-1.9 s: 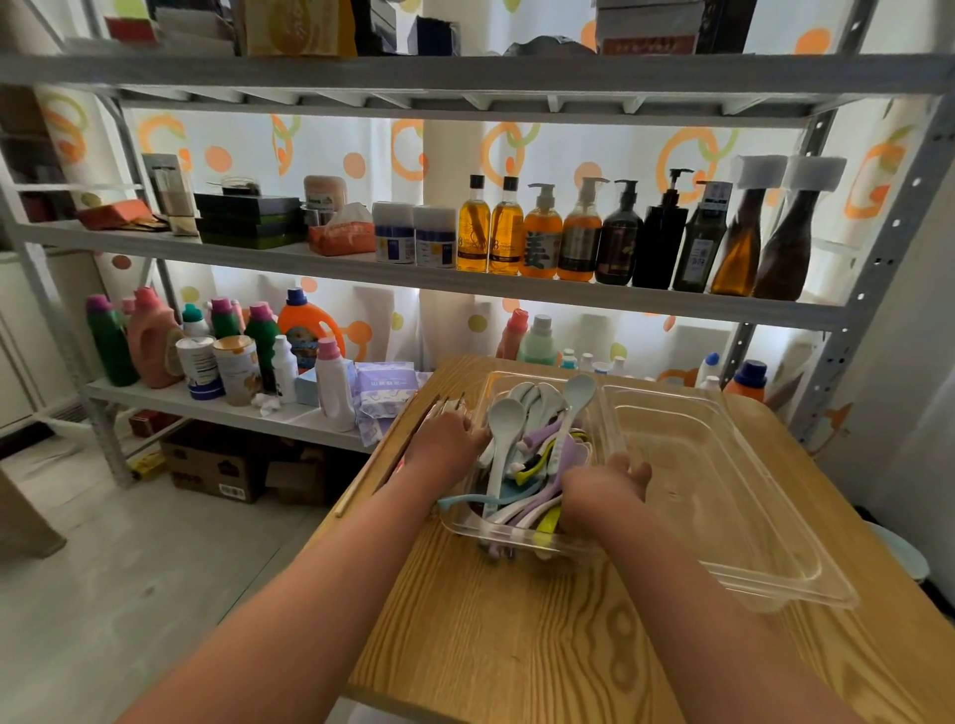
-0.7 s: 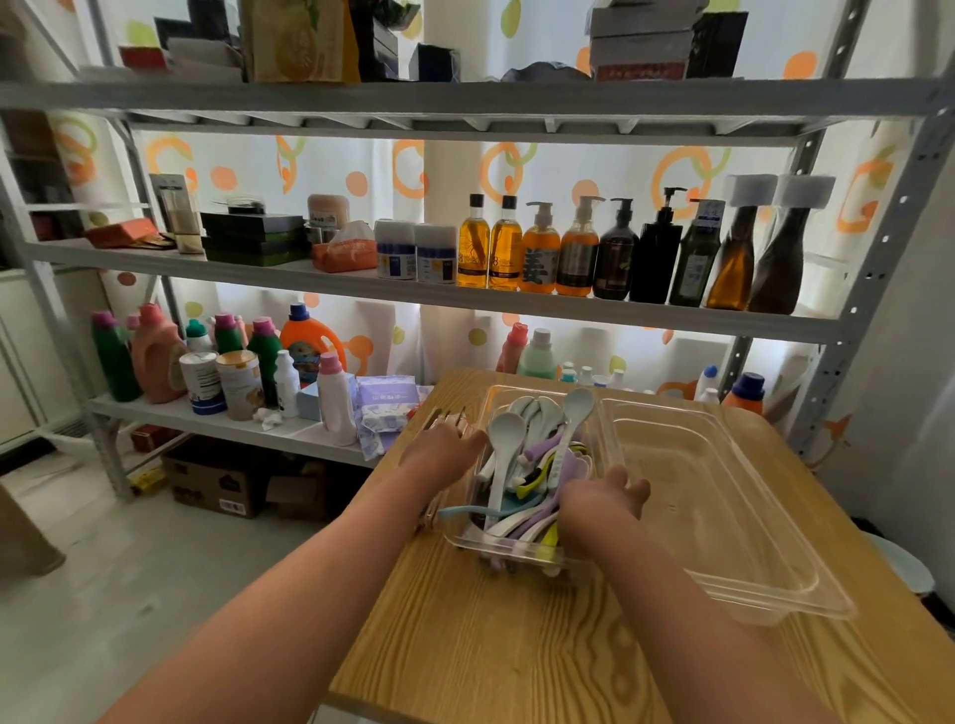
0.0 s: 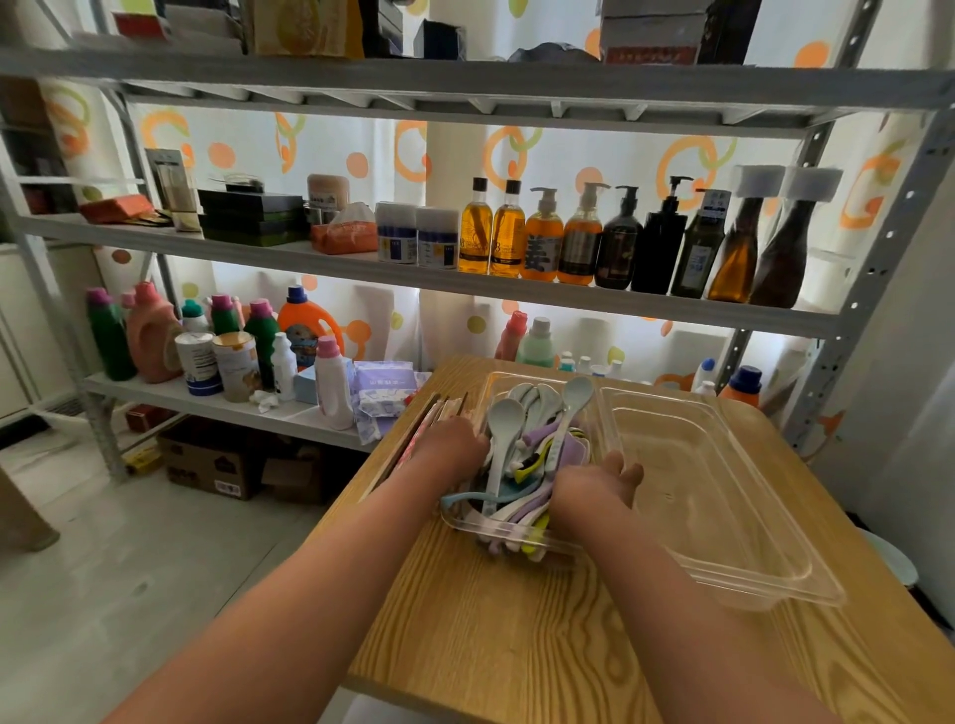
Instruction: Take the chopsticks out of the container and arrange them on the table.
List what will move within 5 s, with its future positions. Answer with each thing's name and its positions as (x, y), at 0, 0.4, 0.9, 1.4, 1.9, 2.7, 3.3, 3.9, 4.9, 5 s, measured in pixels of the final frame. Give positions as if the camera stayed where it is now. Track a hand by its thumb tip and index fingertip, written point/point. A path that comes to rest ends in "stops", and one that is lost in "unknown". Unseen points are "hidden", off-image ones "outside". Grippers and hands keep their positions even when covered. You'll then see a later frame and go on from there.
wrapped chopsticks with red print: hidden hidden hidden hidden (594, 385) (494, 406) (431, 439) hidden hidden hidden
left hand: (484, 429)/(471, 449) (478, 433)/(467, 446) (483, 428)/(470, 445) (484, 427)/(469, 444) (487, 423)/(469, 440) (505, 387)/(500, 416) (446, 414)/(429, 427) (489, 414)/(473, 428) stops
right hand: (563, 510)/(572, 481) (548, 491)/(570, 478) (563, 482)/(579, 468) (573, 456)/(575, 456) (583, 382)/(589, 372) (498, 455)/(477, 419) (576, 429)/(572, 433) (582, 496)/(577, 474) (529, 497)/(566, 484) (532, 499)/(568, 476)

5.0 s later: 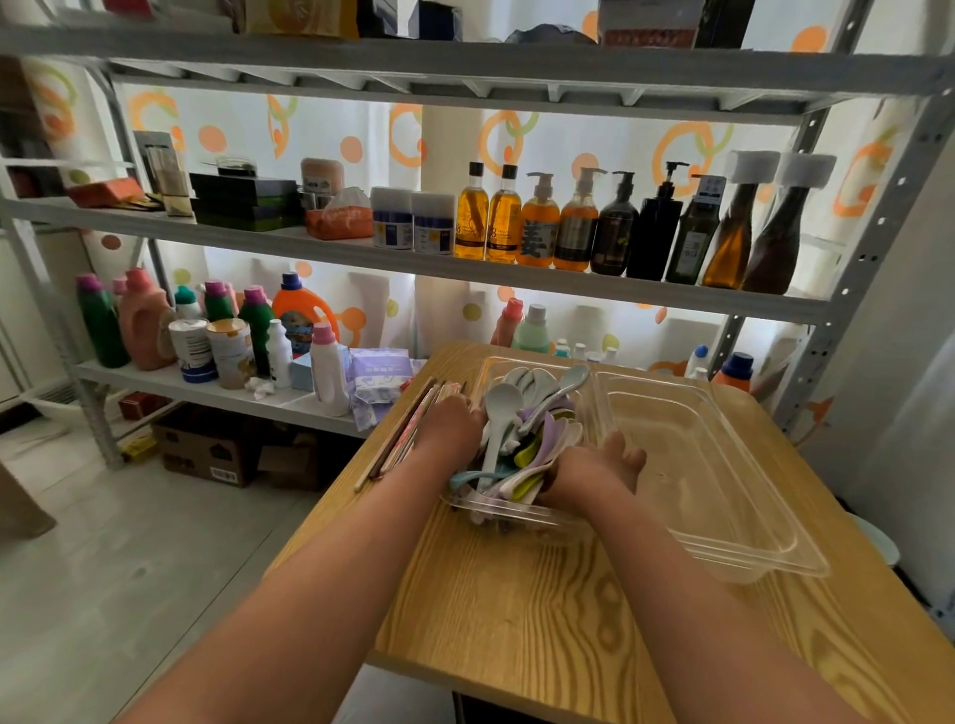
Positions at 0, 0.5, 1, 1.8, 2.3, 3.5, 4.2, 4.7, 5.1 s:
wrapped chopsticks with red print: hidden hidden hidden hidden hidden (546, 405) (468, 372) (435, 424) (433, 438)
left hand: (481, 400)/(471, 407) (483, 401)/(468, 403) (484, 400)/(469, 407) (483, 400)/(467, 403) (484, 401)/(467, 398) (490, 366)/(495, 378) (473, 350)/(471, 376) (459, 388)/(445, 395) (458, 405)/(444, 412)
right hand: (528, 478)/(564, 456) (544, 481)/(564, 469) (560, 472)/(564, 448) (553, 480)/(556, 469) (553, 450)/(562, 448) (562, 346)/(532, 373) (506, 350)/(484, 367) (547, 388)/(537, 399) (566, 397)/(553, 405)

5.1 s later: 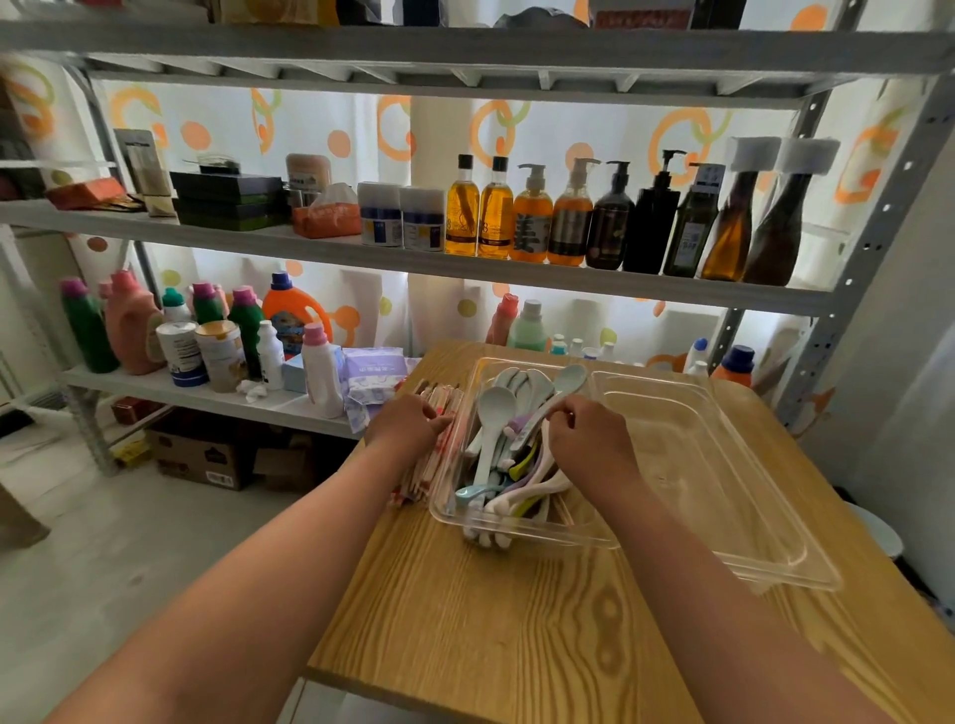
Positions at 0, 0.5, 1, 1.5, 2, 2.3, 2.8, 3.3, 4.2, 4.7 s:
wrapped chopsticks with red print: hidden hidden hidden hidden hidden hidden (563, 415) (530, 357) (457, 358) (409, 420)
left hand: (449, 411)/(434, 417) (480, 400)/(464, 420) (476, 403)/(460, 427) (474, 403)/(457, 420) (476, 403)/(459, 423) (475, 403)/(460, 417) (471, 406)/(462, 417) (468, 409)/(465, 420) (463, 353)/(471, 366) (423, 401)/(409, 415)
right hand: (559, 403)/(546, 410) (557, 496)/(564, 471) (555, 492)/(566, 468) (549, 493)/(562, 470) (549, 484)/(567, 466) (545, 459)/(554, 430) (546, 353)/(566, 355) (511, 318)/(519, 304) (457, 373)/(452, 382) (503, 378)/(497, 394)

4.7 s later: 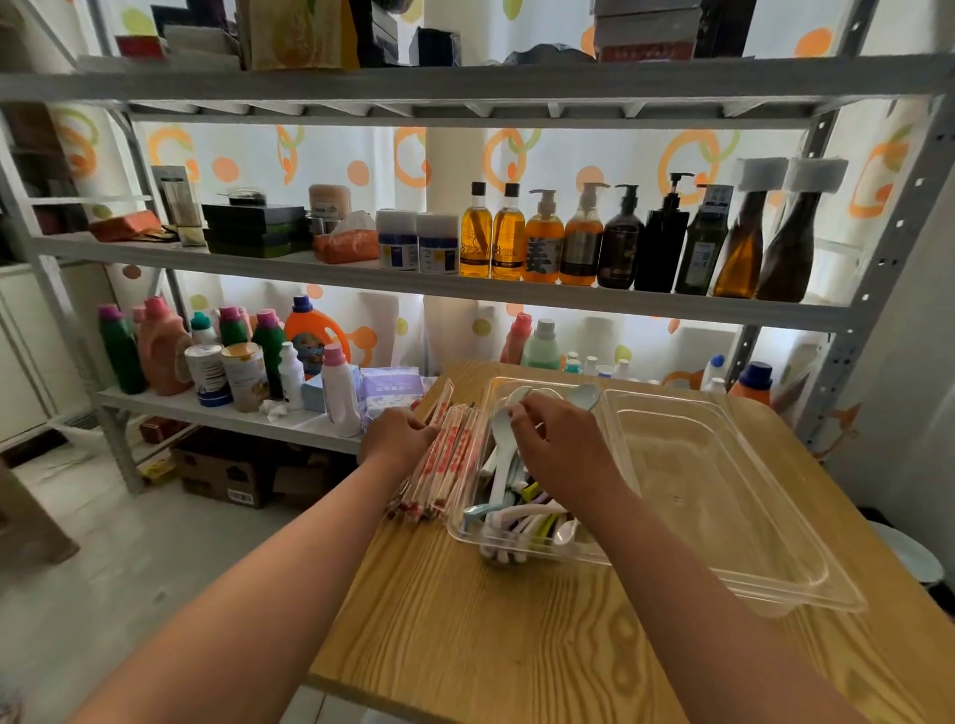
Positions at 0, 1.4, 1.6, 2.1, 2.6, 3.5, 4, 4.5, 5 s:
black chopstick with blue end: hidden hidden hidden hidden hidden hidden hidden (527, 497) (541, 368)
pile of pastel plastic spoons: (516, 485) (529, 463) (525, 464) (524, 455) (515, 448) (523, 442) stops
left hand: (440, 420)/(425, 434) (486, 423)/(484, 420) (483, 426)/(485, 425) (485, 427)/(488, 417) (485, 431)/(487, 421) (489, 427)/(487, 416) (488, 428)/(486, 415) (487, 425)/(487, 414) (497, 403)/(497, 412)
right hand: (516, 398)/(510, 413) (537, 485)/(545, 479) (553, 464)/(551, 458) (523, 482)/(529, 495) (519, 503)/(529, 485) (514, 508)/(512, 509) (524, 511)/(512, 512) (522, 490)/(508, 467) (550, 336)/(541, 326)

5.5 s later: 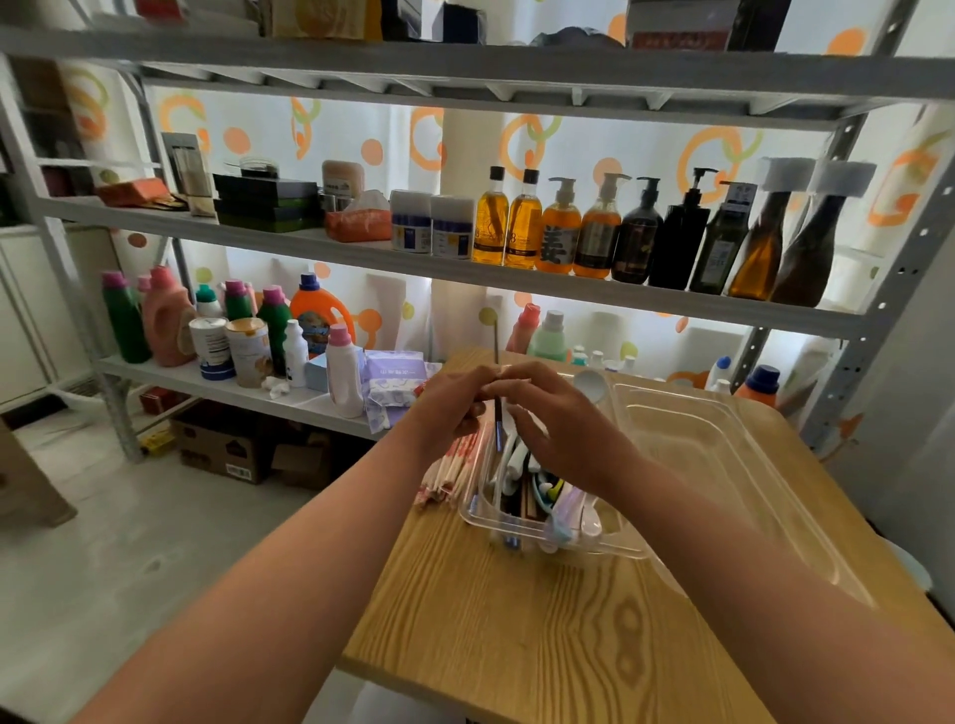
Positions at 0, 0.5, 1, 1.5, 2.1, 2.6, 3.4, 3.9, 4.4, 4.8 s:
black chopstick with blue end: (497, 411) (436, 443) hidden hidden hidden hidden hidden hidden hidden hidden
wrapped chopsticks with red print: hidden hidden hidden hidden hidden (512, 414) (502, 362) (452, 402) (435, 447) hidden
left hand: (496, 368)/(496, 387) (462, 414)/(446, 425) (501, 403)/(482, 414) (498, 417)/(487, 426) (503, 414)/(488, 426) (501, 398)/(494, 400) (499, 346)/(508, 385) (455, 381)/(456, 404) (461, 412)/(438, 428) (500, 414)/(474, 413)
right hand: (508, 410)/(489, 387) (526, 500)/(527, 489) (535, 488)/(524, 464) (532, 475)/(526, 456) (519, 483)/(531, 469) (514, 372)/(527, 392) (507, 293)/(502, 326) (489, 401)/(503, 422) (490, 479)/(485, 475) (488, 491)/(492, 477)

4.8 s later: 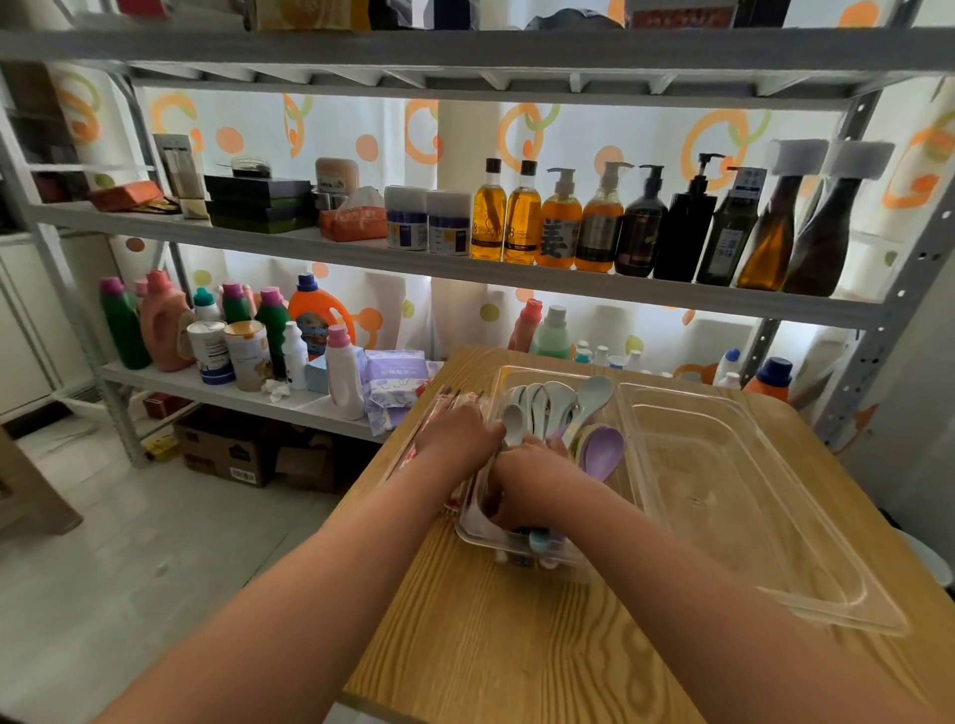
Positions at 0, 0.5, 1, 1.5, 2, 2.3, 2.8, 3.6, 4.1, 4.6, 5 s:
black chopstick with blue end: hidden hidden hidden hidden hidden (494, 439) (514, 384) (438, 446) (439, 464) hidden hidden
left hand: (500, 418)/(473, 417) (495, 420)/(475, 410) (496, 419)/(475, 411) (496, 420)/(476, 413) (499, 420)/(477, 408) (490, 425)/(476, 412) (481, 367)/(489, 418) (456, 418)/(434, 442) (464, 403)/(452, 420) (503, 416)/(473, 409) (502, 415)/(477, 409)
right hand: (487, 502)/(492, 486) (487, 499)/(494, 482) (524, 517)/(495, 502) (516, 515)/(495, 509) (518, 515)/(496, 503) (494, 438)/(480, 425) (506, 329)/(497, 302) (507, 479)/(501, 477) (505, 500)/(474, 505) (530, 526)/(499, 492) (525, 516)/(511, 511)

